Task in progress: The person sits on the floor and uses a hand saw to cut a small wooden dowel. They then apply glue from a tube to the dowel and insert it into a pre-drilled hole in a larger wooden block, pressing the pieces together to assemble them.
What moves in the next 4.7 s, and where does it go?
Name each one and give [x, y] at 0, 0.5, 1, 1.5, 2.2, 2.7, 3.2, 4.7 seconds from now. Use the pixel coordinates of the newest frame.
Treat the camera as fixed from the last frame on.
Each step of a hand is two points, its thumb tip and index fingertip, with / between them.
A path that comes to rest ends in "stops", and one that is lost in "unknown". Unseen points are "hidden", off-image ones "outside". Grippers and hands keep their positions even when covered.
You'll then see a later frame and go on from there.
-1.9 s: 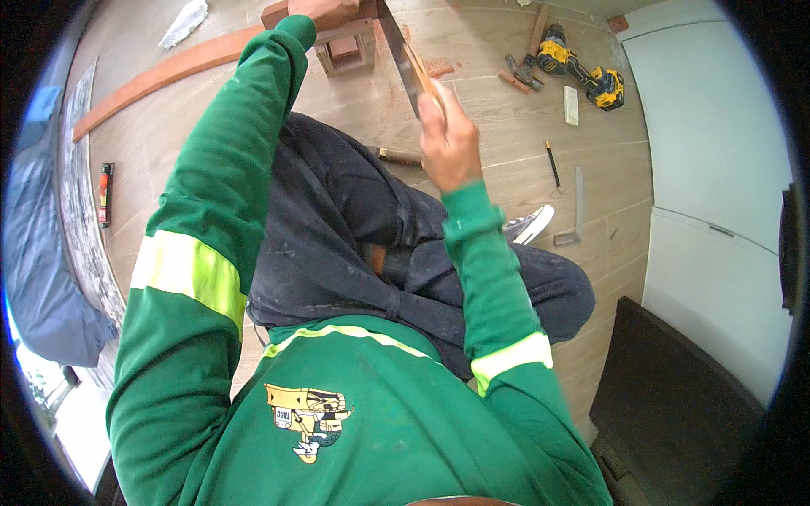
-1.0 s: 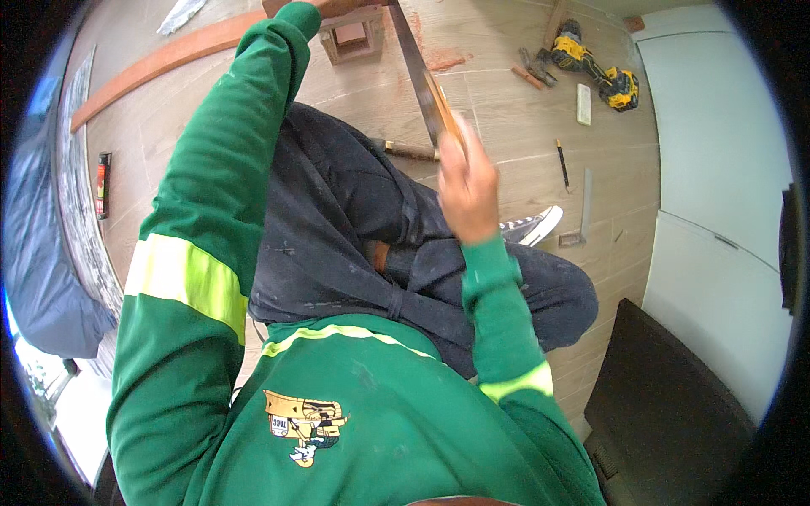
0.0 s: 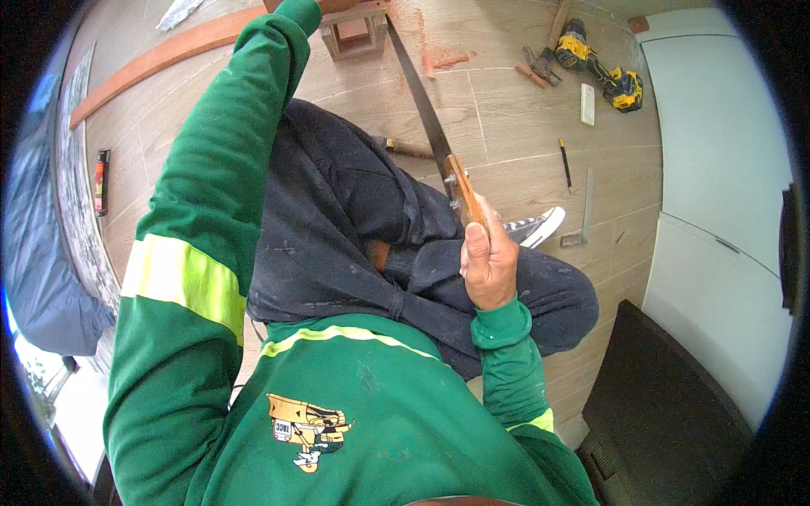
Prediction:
hand saw with wooden handle: [438, 137] [539, 131] [549, 107] [548, 104] [556, 119] stops
small wooden dowel strip: hidden [486, 114] [486, 114] [483, 112] [486, 104] [547, 182] [538, 190] [524, 189]
short wooden board: [342, 8] outside outside stops
left hand: outside outside [467, 103]/[478, 92] [458, 107]/[462, 92] [469, 98]/[470, 89] [516, 154]/[514, 153] [509, 168]/[509, 148] [507, 167]/[508, 154]
right hand: [471, 219]/[472, 194] [565, 216]/[575, 183] [558, 192]/[576, 165] [570, 198]/[589, 175] [530, 185]/[559, 170] [540, 166]/[551, 146] [538, 175]/[536, 167] [529, 179]/[524, 181]

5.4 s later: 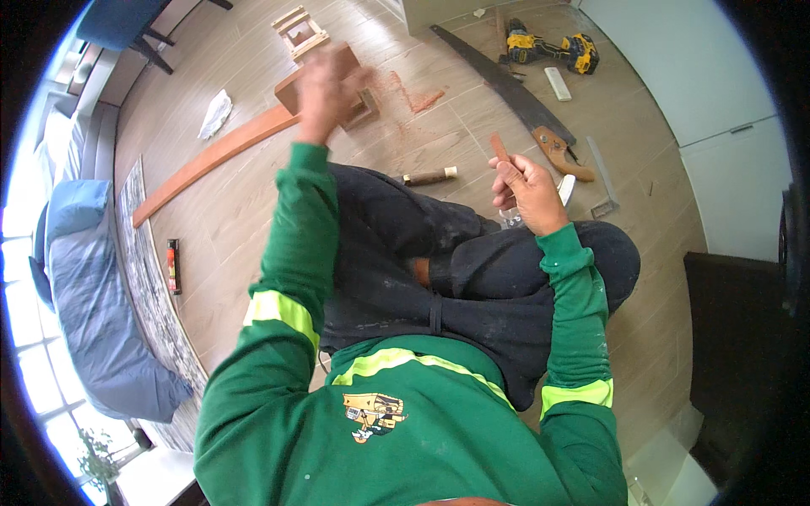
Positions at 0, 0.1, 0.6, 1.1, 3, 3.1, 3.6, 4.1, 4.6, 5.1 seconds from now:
small wooden dowel strip: [500, 151] [504, 143] [512, 137] [517, 139] [400, 227] [423, 209] [418, 223] [424, 242] [416, 240] [412, 241]
short wooden board: [310, 78] [318, 75] [265, 200] [270, 239] stops
long wooden plank: [211, 157] [211, 157] [211, 157] [217, 146] [271, 223] [285, 212] [269, 227] [298, 231] [312, 209] [330, 189]
left hand: [367, 76]/[348, 52] [312, 74]/[295, 63] [254, 204]/[257, 197] [300, 127]/[294, 95] [380, 261]/[367, 212] [384, 255]/[377, 191] [391, 260]/[392, 228] [409, 255]/[401, 226] [415, 261]/[403, 226] [415, 259]/[406, 223]
right hand: [502, 160]/[492, 169] [504, 154]/[495, 161] [513, 149]/[505, 146] [511, 152]/[508, 149] [411, 233]/[401, 223] [427, 216]/[417, 208] [428, 228]/[422, 215] [434, 253]/[437, 235] [427, 253]/[428, 233] [422, 256]/[422, 234]

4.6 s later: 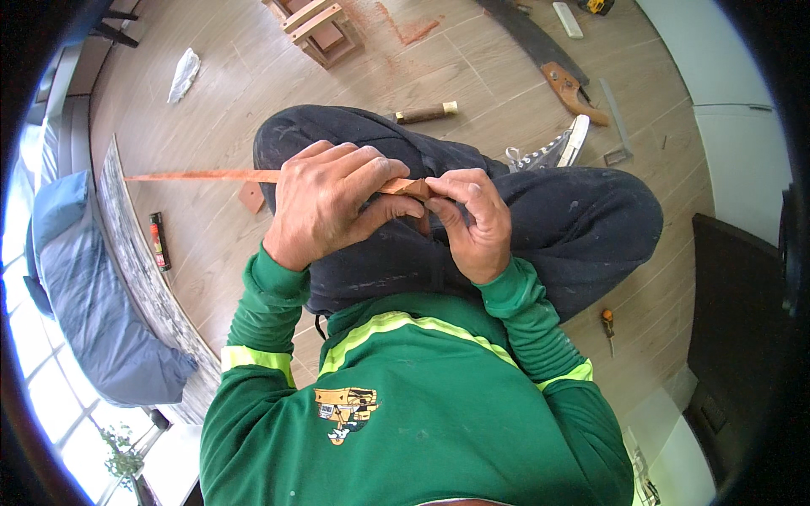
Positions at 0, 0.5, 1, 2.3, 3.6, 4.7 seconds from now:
small wooden dowel strip: [418, 188] [415, 186] [427, 181] [423, 185] [419, 188] [416, 172]
long wooden plank: [266, 176] [263, 181] [256, 181] [244, 183] [268, 189] [274, 170]
left hand: [418, 215]/[402, 173] [418, 212]/[405, 170] [417, 209]/[418, 171] [407, 208]/[398, 175] [428, 212]/[405, 179] [427, 194]/[405, 167]
right hand: [430, 203]/[432, 180] [425, 206]/[426, 182] [422, 211]/[427, 182] [416, 200]/[420, 179] [428, 198]/[429, 178] [425, 189]/[434, 160]

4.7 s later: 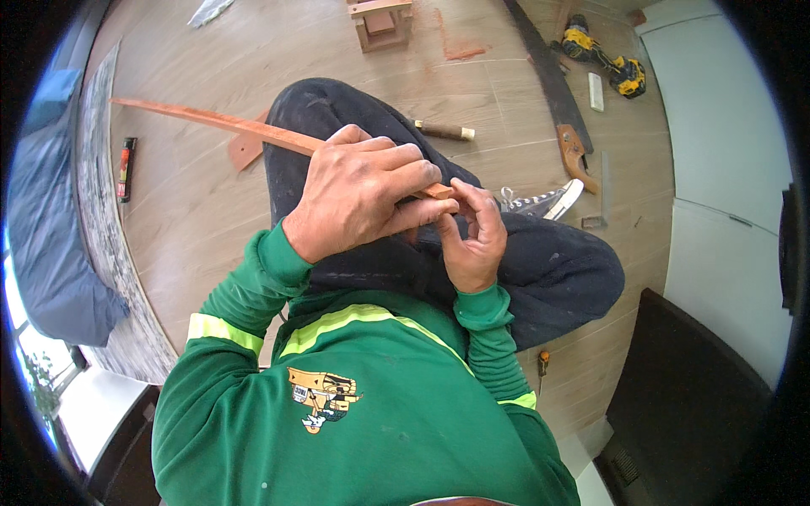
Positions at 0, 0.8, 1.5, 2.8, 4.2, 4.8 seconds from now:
small wooden dowel strip: [445, 192] [508, 123] [525, 137] stops
long wooden plank: [276, 135] [286, 117] [281, 100] stops
black and red glue tube: [127, 170] [127, 170] [127, 170] [127, 170] [341, 108] [295, 189]
left hand: [448, 216]/[436, 185] [394, 153]/[392, 103] [253, 178]/[235, 160] [151, 172]/[120, 177] [370, 108]/[384, 98] [301, 297]/[375, 231]
right hand: [435, 206]/[452, 183] [509, 118]/[517, 141] [555, 141]/[572, 137] [673, 279]/[689, 286] [408, 213]/[433, 204] [406, 306]/[396, 279]

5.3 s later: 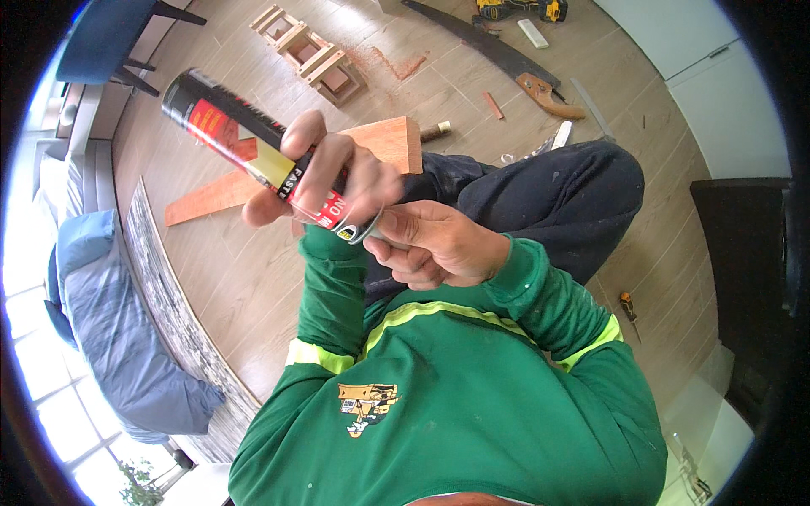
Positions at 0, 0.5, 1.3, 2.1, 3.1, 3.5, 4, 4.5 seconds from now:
black and red glue tube: [268, 154] [296, 112] [307, 94] [316, 98] [339, 119] [338, 120] [330, 120] [318, 123]
white plastic nozzle: hidden [382, 206] [489, 80] [478, 66] [492, 133] [454, 130] [439, 134] [434, 149]
left hand: [245, 225]/[283, 153] [267, 119]/[327, 85] [301, 83]/[322, 89] [304, 84]/[319, 80] [322, 107]/[339, 98] [301, 104]/[330, 98] [300, 103]/[325, 96] [295, 100]/[334, 106]
right hand: [383, 211]/[388, 256] [387, 191]/[378, 231] [484, 85]/[486, 82] [489, 63]/[487, 54] [480, 137]/[496, 124] [464, 143]/[470, 126] [446, 148]/[453, 127] [441, 161]/[449, 145]

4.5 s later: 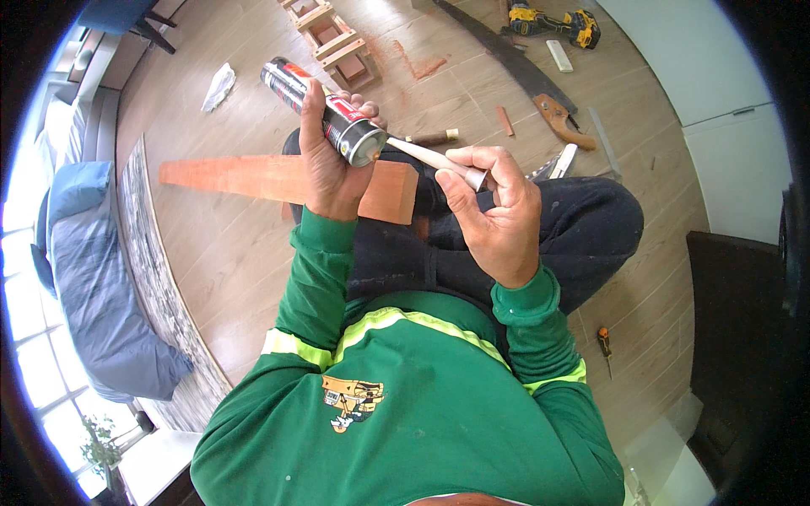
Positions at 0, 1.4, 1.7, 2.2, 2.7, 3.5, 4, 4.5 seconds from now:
hand saw with wooden handle: [525, 71] [522, 78] [580, 116] [589, 141] stops
black and red glue tube: [324, 111] [261, 104] [278, 92] [325, 58] [331, 62] [338, 86] [351, 83] [354, 82]
white plastic nozzle: [438, 161] [476, 120] stops
thin metal nail: hidden hidden hidden hidden hidden [467, 62] [432, 89] [430, 90]
left hand: [303, 86]/[342, 97] [232, 97]/[250, 72] [245, 87]/[267, 65] [303, 43]/[311, 34] [312, 45]/[326, 37] [322, 66]/[308, 63] [338, 61]/[323, 57] [343, 60]/[326, 57]
right hand: [442, 174]/[454, 159] [529, 93]/[546, 67] [591, 133]/[604, 106] [595, 115]/[599, 106] [538, 56]/[538, 53] [462, 74]/[464, 53] [448, 94]/[449, 91] [443, 95]/[445, 92]

